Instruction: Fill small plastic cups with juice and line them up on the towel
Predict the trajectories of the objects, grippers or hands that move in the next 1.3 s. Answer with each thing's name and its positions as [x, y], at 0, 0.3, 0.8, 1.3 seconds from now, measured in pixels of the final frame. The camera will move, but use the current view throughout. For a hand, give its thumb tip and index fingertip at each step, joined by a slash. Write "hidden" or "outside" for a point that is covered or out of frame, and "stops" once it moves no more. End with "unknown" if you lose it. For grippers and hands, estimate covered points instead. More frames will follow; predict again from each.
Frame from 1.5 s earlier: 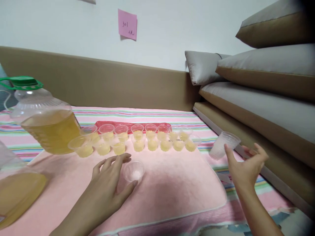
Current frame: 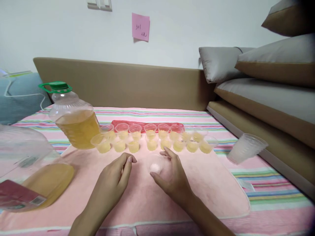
left hand: [132, 160]/[132, 168] [134, 160]/[126, 177] unknown
right hand: [156, 171]/[165, 148] [154, 173]/[164, 150] [177, 180]/[170, 179] [157, 215]/[154, 234]

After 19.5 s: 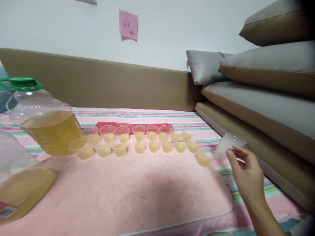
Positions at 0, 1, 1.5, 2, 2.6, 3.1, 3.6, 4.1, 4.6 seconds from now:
stack of clear plastic cups: [228, 147] [229, 146] [261, 148] [179, 167] [156, 183] [153, 186] [155, 186] [177, 172] [255, 140]
small clear plastic cup: hidden hidden hidden hidden hidden hidden [147, 188] [113, 162] [131, 174]
right hand: [227, 151]/[232, 148] [220, 150]/[241, 146] [241, 154]/[283, 148] [179, 185]/[196, 159] [167, 194]/[167, 178] [168, 194]/[162, 183] [169, 193]/[163, 182] [177, 180]/[184, 164] [232, 147]/[284, 142]

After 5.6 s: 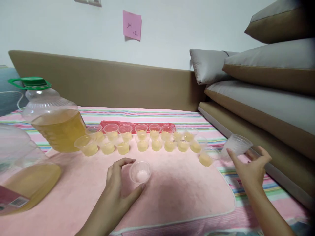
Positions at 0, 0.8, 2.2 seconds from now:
left hand: [141, 179]/[131, 162] [114, 166]/[115, 176] [117, 167]/[119, 179]
right hand: [227, 150]/[258, 149] [144, 183]/[152, 155] [142, 177]/[152, 152]

